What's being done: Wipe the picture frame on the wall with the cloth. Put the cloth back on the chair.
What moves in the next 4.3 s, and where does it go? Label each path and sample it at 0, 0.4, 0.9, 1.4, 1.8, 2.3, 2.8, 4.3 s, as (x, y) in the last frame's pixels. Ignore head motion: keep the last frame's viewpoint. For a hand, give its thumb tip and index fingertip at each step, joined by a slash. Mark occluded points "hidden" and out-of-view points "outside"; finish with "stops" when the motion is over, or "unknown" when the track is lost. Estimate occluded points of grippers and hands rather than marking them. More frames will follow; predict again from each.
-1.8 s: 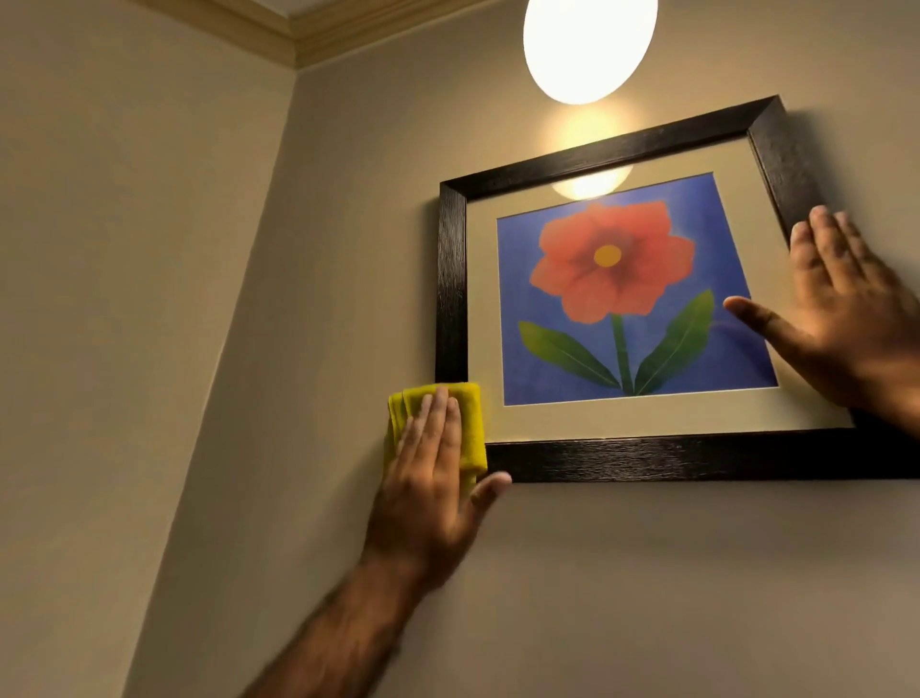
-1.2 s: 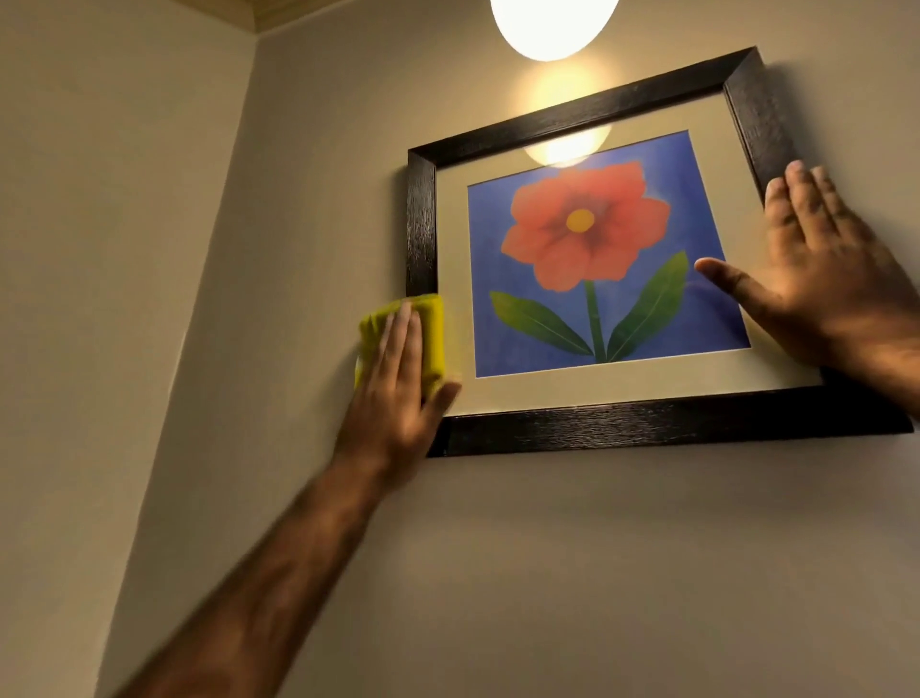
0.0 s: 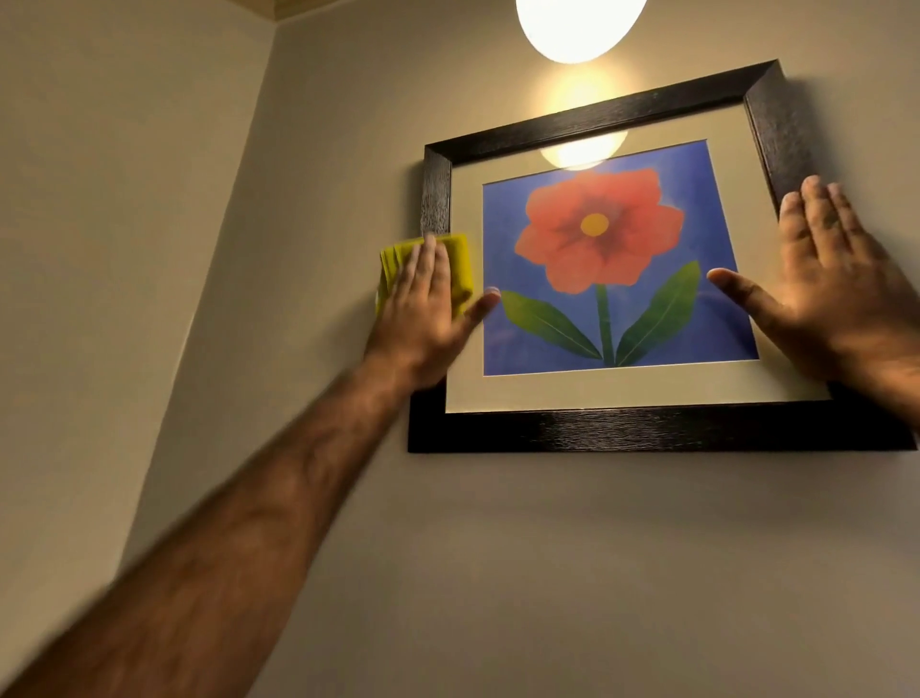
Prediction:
folded yellow cloth: (425, 275) (423, 283) (429, 348) (425, 348) (403, 396) (314, 459) outside hidden
left hand: (488, 292)/(433, 243) (488, 313)/(434, 257) (413, 327)/(436, 305) (415, 325)/(407, 317) (384, 372)/(380, 361) (284, 438)/(282, 424) outside unknown
right hand: (724, 269)/(809, 191) (723, 269)/(808, 192) (724, 269)/(808, 196) (721, 273)/(806, 197) (727, 272)/(807, 202) (322, 451)/(369, 411) outside unknown

